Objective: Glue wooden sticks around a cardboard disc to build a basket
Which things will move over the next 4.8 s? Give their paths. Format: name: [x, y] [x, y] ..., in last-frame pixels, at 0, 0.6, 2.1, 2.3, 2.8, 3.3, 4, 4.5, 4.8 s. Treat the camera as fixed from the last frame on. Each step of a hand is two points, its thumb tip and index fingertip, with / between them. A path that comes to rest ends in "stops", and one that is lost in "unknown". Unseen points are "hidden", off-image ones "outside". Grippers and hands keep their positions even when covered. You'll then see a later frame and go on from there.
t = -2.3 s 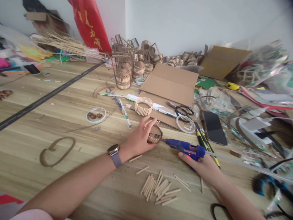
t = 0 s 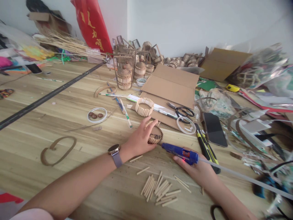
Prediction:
blue hot glue gun: [182, 153] [182, 152] [178, 137] stops
short wooden stick: [184, 186] [184, 186] [184, 186] [181, 182] [175, 162] [161, 146] [159, 144] stops
left hand: [154, 144]/[158, 121] [154, 144]/[158, 121] [155, 148]/[161, 123] [155, 148]/[160, 123] [155, 148]/[160, 124] [155, 148]/[160, 123] [156, 148]/[160, 123] [159, 150]/[160, 123] [159, 147]/[161, 123]
right hand: [175, 156]/[175, 155] [175, 155]/[175, 155] [181, 176]/[184, 180] [182, 174]/[182, 181] [176, 161]/[173, 165] [164, 146]/[163, 149] [162, 145]/[160, 148] stops

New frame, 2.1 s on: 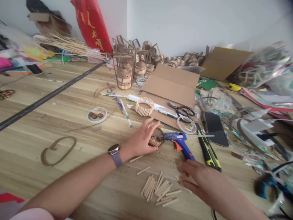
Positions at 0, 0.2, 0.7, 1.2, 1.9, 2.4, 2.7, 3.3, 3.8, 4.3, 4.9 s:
blue hot glue gun: [179, 138] [179, 138] [179, 138] [179, 138] [179, 138] [179, 138] [179, 138] [179, 138] [179, 138] [178, 139] [202, 140]
short wooden stick: [184, 186] [182, 182] [175, 162] [161, 146] [160, 144] [159, 144] [159, 144] hidden hidden hidden hidden
right hand: [182, 177]/[184, 180] [183, 174]/[182, 181] [176, 161]/[173, 166] [164, 146]/[163, 149] [162, 145]/[160, 148] [162, 144]/[161, 148] [162, 144]/[160, 147] [191, 138]/[189, 139] [190, 154]/[194, 161] [178, 149]/[179, 150] [187, 147]/[189, 145]

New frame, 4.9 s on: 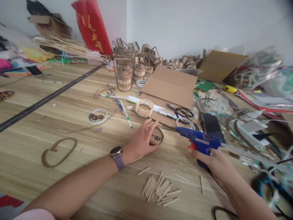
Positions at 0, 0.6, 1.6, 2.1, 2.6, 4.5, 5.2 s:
blue hot glue gun: [201, 139] [187, 150] [184, 152] [183, 152] [183, 152] [182, 138] [182, 138]
short wooden stick: [181, 177] [181, 177] [181, 177] [181, 177] [181, 177] [181, 177] [175, 158]
right hand: [186, 148]/[188, 145] [179, 157]/[175, 153] [176, 158]/[175, 155] [175, 157]/[174, 156] [175, 157]/[174, 156] [180, 172]/[182, 177] [174, 157]/[170, 154]

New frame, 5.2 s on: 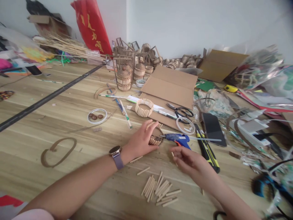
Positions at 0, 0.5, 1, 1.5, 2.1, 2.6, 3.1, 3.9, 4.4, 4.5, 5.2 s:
blue hot glue gun: [182, 139] [182, 139] [182, 139] [182, 139] [182, 139] [182, 139] [182, 139] [180, 139] [183, 135] [186, 133] [186, 146]
short wooden stick: [174, 158] [163, 144] [161, 144] [160, 143] [160, 143] [160, 144] [159, 143] hidden hidden hidden hidden
left hand: [156, 147]/[159, 123] [158, 146]/[159, 123] [158, 145]/[159, 123] [157, 146]/[159, 123] [156, 145]/[159, 124] [156, 147]/[160, 124] [157, 145]/[159, 123] [158, 150]/[157, 123] [155, 145]/[156, 122] [155, 145]/[155, 121] [154, 144]/[155, 118]
right hand: [174, 156]/[170, 154] [165, 144]/[166, 146] [163, 145]/[163, 148] [163, 144]/[163, 147] [162, 143]/[163, 146] [162, 143]/[163, 146] [162, 144]/[162, 146] [184, 145]/[186, 145] [185, 146]/[186, 143] [186, 145]/[188, 141] [178, 152]/[176, 150]

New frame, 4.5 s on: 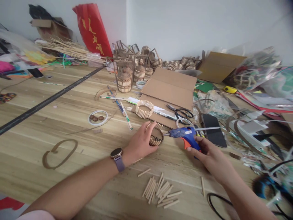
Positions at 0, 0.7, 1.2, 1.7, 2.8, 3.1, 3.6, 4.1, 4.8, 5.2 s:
blue hot glue gun: [186, 134] [187, 148] [185, 150] [184, 151] [183, 151] [183, 150] [186, 144] [183, 140] stops
right hand: [186, 146]/[189, 142] [179, 153]/[177, 151] [178, 154]/[174, 151] [177, 155]/[172, 151] [176, 154]/[173, 151] [177, 154]/[173, 151] [181, 148]/[183, 156] [169, 183]/[162, 172] [163, 178]/[157, 181] [168, 169]/[164, 172]

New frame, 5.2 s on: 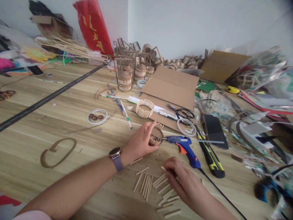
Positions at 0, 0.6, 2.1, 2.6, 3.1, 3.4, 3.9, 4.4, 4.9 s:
blue hot glue gun: [184, 142] [184, 142] [184, 142] [184, 142] [184, 142] [184, 142] [184, 142] [192, 138] [188, 151]
short wooden stick: [164, 169] [166, 149] [160, 143] [160, 143] hidden hidden hidden hidden hidden
right hand: [168, 171]/[164, 173] [169, 149]/[168, 152] [162, 143]/[160, 145] [162, 143]/[160, 146] [171, 140]/[168, 137] [185, 147]/[189, 150] [185, 150]/[185, 149] [191, 149]/[191, 146] [179, 157]/[175, 152]

